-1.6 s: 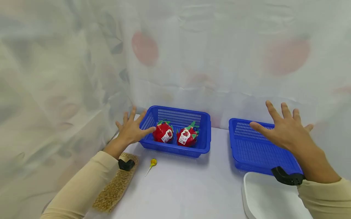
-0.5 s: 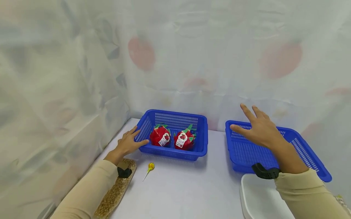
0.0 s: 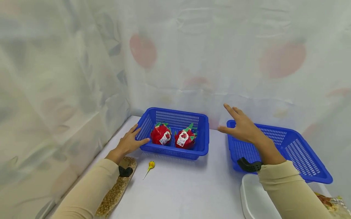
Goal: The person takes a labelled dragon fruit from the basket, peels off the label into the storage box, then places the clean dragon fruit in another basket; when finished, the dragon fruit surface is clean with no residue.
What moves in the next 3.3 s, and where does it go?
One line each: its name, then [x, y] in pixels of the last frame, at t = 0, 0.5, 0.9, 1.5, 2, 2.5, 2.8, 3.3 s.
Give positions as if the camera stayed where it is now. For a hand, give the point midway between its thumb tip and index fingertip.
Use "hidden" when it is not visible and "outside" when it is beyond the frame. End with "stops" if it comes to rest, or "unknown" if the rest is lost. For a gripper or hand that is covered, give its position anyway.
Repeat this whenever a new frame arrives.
right hand: [218, 116] [198, 119] [189, 123] [180, 130] [180, 135] [181, 138] stops

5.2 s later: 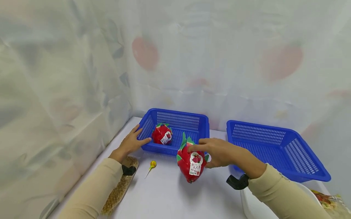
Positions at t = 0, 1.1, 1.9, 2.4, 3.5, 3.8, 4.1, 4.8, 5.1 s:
red dragon fruit with green tips: [191, 162] [192, 193] [188, 192] [188, 190] [189, 188] [190, 188] [189, 188] [190, 189] [191, 190]
white and red fruit label: [196, 164] [194, 193] [184, 191] [184, 191] [189, 190] [190, 190] [190, 190] [191, 191] [194, 192]
right hand: [193, 163] [192, 190] [184, 191] [185, 189] [193, 177] [194, 178] stops

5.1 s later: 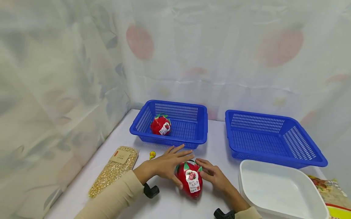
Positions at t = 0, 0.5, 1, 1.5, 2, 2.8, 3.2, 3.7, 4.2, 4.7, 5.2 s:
white and red fruit label: [192, 181] [196, 179] [196, 178] [196, 178] [197, 178] [200, 178] [217, 163] [233, 157] [254, 166] [255, 178] [251, 183]
left hand: [186, 172] [189, 176] [190, 179] [191, 179] [191, 179] [190, 179] [191, 177] stops
right hand: [194, 168] [194, 169] [195, 164] [186, 171] [188, 172] [196, 174] [212, 159] [233, 150] [253, 159] [252, 171] [247, 178]

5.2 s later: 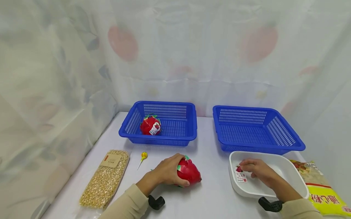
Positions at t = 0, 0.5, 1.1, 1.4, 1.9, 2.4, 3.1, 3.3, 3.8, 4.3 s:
right hand: [237, 169] [237, 173] [236, 170] [238, 167] [242, 164] [259, 147] [299, 124] [297, 126] [292, 135] [287, 141]

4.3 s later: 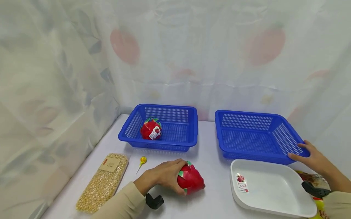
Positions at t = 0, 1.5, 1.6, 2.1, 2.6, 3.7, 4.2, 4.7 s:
red dragon fruit with green tips: [190, 178] [259, 127] [259, 127] [262, 141] [264, 147] [272, 148] stops
left hand: [184, 180] [253, 128] [255, 129] [259, 143] [259, 146] [259, 133] [245, 122] [215, 113]

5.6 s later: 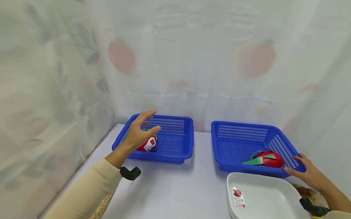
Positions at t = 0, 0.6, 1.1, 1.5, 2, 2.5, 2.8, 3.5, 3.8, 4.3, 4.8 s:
left hand: [154, 119] [133, 123] [124, 132] [123, 138] [123, 140] stops
right hand: [288, 162] [289, 163] [289, 162] [289, 163] [295, 148] [271, 135] [252, 130] [205, 123] [188, 123] [169, 123] [157, 125]

